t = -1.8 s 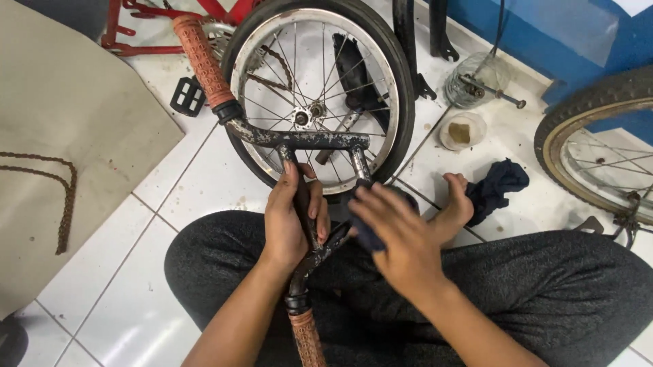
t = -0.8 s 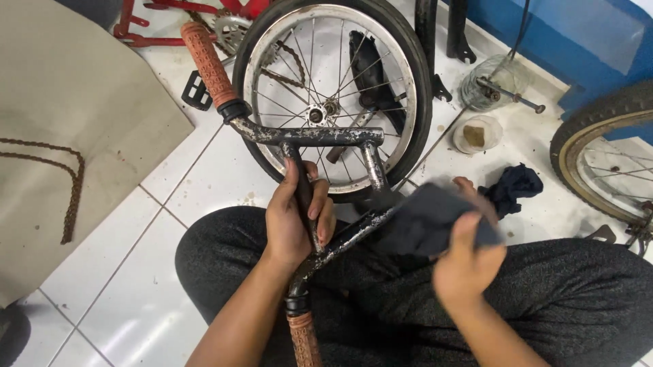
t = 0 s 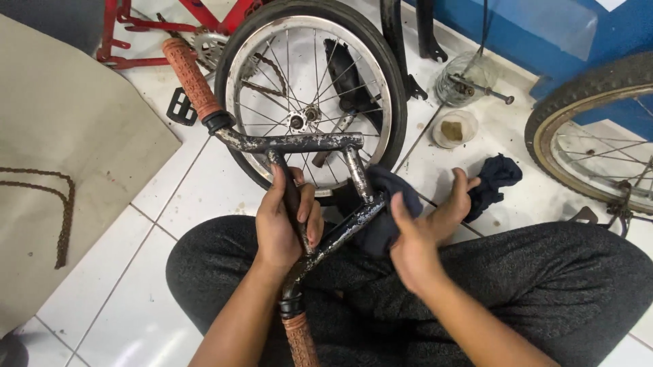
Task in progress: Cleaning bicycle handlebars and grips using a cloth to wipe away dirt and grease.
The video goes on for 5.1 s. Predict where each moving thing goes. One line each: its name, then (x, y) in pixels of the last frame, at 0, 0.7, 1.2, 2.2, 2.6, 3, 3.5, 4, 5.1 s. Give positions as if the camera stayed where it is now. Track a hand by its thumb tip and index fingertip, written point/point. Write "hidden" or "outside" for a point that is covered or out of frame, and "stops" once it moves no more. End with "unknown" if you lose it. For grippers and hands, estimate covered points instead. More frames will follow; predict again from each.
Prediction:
dark navy wiping cloth: (384, 212) (367, 214) (362, 224) (409, 196) (355, 234) (359, 231) (373, 215) (383, 209) (402, 196)
right hand: (391, 201)/(459, 172) (357, 237)/(361, 204) (353, 247)/(344, 210) (408, 206)/(407, 200) (350, 253)/(355, 216) (327, 272)/(327, 235) (342, 245)/(344, 211) (366, 220)/(372, 198) (406, 209)/(399, 195)

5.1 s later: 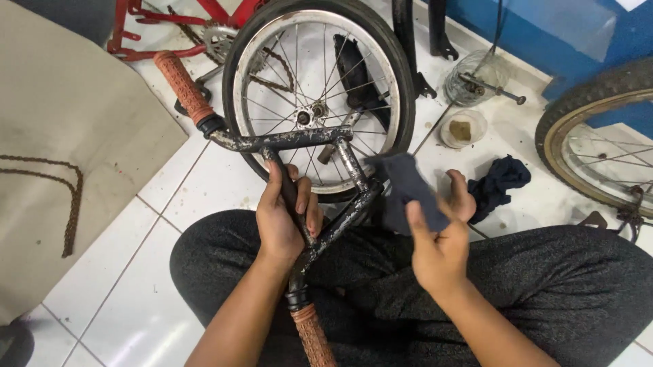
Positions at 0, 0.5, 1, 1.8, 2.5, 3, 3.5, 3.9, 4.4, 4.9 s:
dark navy wiping cloth: (408, 194) (393, 207) (362, 240) (396, 205) (384, 214) (385, 213) (378, 226) (372, 229) (364, 238) (353, 231)
left hand: (259, 164)/(292, 174) (266, 165)/(297, 177) (266, 163)/(298, 177) (264, 165)/(296, 178) (261, 166)/(294, 179) (266, 165)/(297, 179) (266, 164)/(298, 178) (275, 164)/(307, 180) (270, 164)/(302, 180) (250, 175)/(285, 180)
right hand: (412, 207)/(405, 192) (420, 214)/(413, 239) (372, 254)/(361, 248) (375, 226)/(375, 197) (407, 196)/(388, 185) (423, 192)/(387, 188) (445, 195)/(373, 198) (434, 196)/(361, 192) (426, 205)/(354, 211) (364, 273)/(360, 208)

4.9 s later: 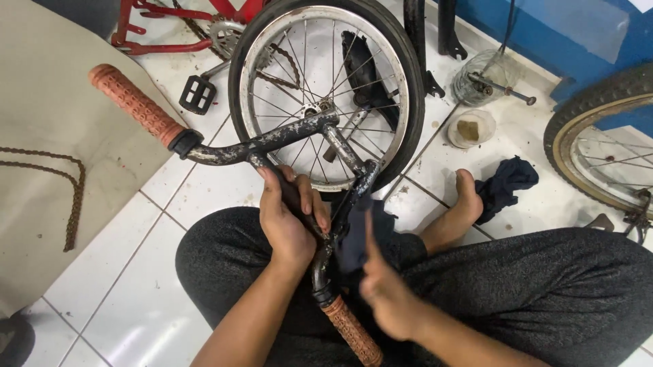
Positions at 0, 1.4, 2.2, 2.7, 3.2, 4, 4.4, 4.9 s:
chipped black handlebar with orange grips: (294, 200) (311, 208) (300, 204) (305, 206) (291, 202) (316, 201) (337, 209) (354, 213)
dark navy wiping cloth: (360, 232) (379, 229) (370, 211) (365, 224) (358, 228) (358, 238) (363, 228) (353, 223)
left hand: (256, 173)/(291, 178) (285, 177)/(318, 195) (269, 170)/(302, 181) (277, 173)/(308, 190) (257, 167)/(287, 179) (269, 171)/(329, 168) (297, 172)/(364, 170) (314, 180)/(386, 179)
right hand: (373, 277)/(367, 208) (359, 260)/(349, 238) (378, 232)/(365, 218) (375, 259)/(347, 241) (360, 261)/(334, 253) (367, 271)/(345, 258) (369, 242)/(355, 232) (372, 243)/(353, 232)

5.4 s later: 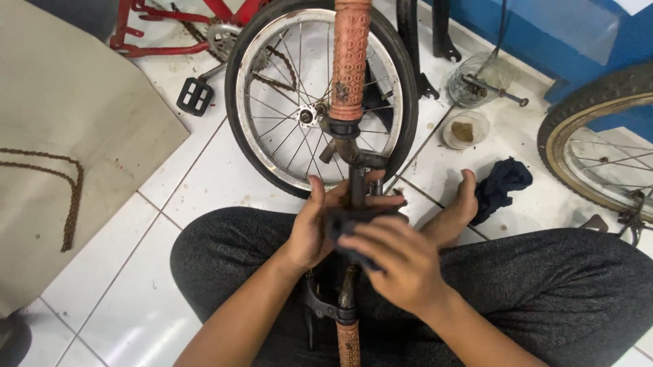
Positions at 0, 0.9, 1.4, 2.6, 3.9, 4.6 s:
chipped black handlebar with orange grips: (356, 212) (360, 215) (362, 215) (359, 222) (326, 222) (339, 226)
dark navy wiping cloth: (359, 232) (373, 224) (363, 235) (428, 202) (396, 216) (418, 216)
left hand: (311, 177)/(384, 172) (311, 180)/(391, 181) (314, 183)/(387, 181) (363, 194)/(385, 183) (316, 161)/(327, 205) (340, 172)/(351, 210)
right hand: (359, 249)/(346, 238) (369, 242)/(365, 229) (357, 257)/(352, 240) (431, 191)/(446, 181) (421, 207)/(411, 188) (437, 181)/(471, 170)

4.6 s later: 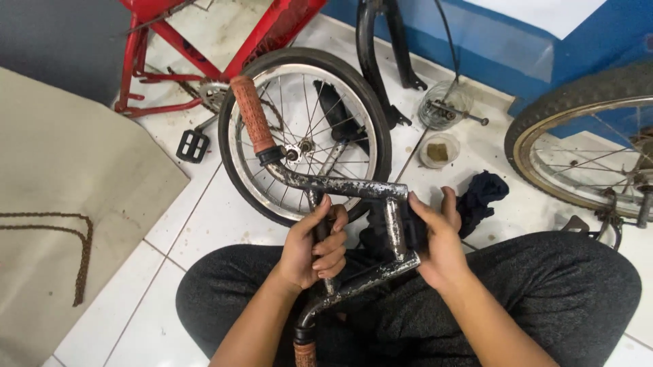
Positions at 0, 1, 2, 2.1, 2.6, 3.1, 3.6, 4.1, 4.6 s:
chipped black handlebar with orange grips: (322, 243) (334, 241) (339, 239) (338, 236) (335, 236) (336, 235) (328, 233) (335, 237) (337, 235)
dark navy wiping cloth: (396, 226) (396, 195) (375, 199) (362, 207) (367, 220) (366, 233) (362, 238) (353, 223) (388, 210)
left hand: (319, 194)/(333, 227) (318, 196)/(345, 232) (291, 201)/(371, 232) (291, 205)/(367, 235) (288, 205)/(361, 211) (326, 202)/(366, 223) (300, 198)/(357, 221) (302, 196)/(367, 196) (300, 197)/(362, 185)
right hand: (405, 193)/(440, 180) (394, 198)/(386, 185) (382, 207)/(367, 204) (357, 237)/(346, 237) (362, 270)/(334, 264) (362, 285)/(329, 272) (348, 278)/(327, 270) (343, 237)/(341, 217) (398, 209)/(395, 186)

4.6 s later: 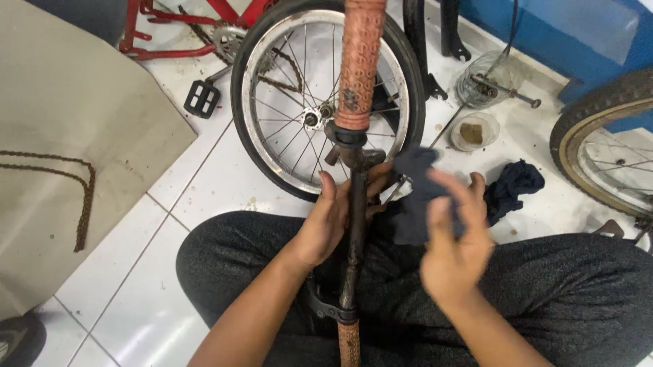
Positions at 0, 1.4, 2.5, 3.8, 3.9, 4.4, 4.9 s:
chipped black handlebar with orange grips: (357, 219) (307, 218) (327, 224) (320, 223) (321, 226) (340, 228) (338, 224)
dark navy wiping cloth: (420, 198) (440, 208) (371, 231) (410, 212) (413, 215) (413, 228) (417, 220)
left hand: (321, 175)/(388, 166) (302, 176)/(300, 198) (340, 173)/(323, 209) (332, 172)/(318, 206) (334, 173)/(321, 208) (352, 174)/(343, 213) (346, 172)/(344, 208)
right hand: (433, 197)/(432, 171) (492, 208)/(485, 184) (434, 168)/(482, 159) (430, 199)/(440, 160) (427, 206)/(451, 161) (427, 201)/(417, 197) (430, 203)/(460, 165)

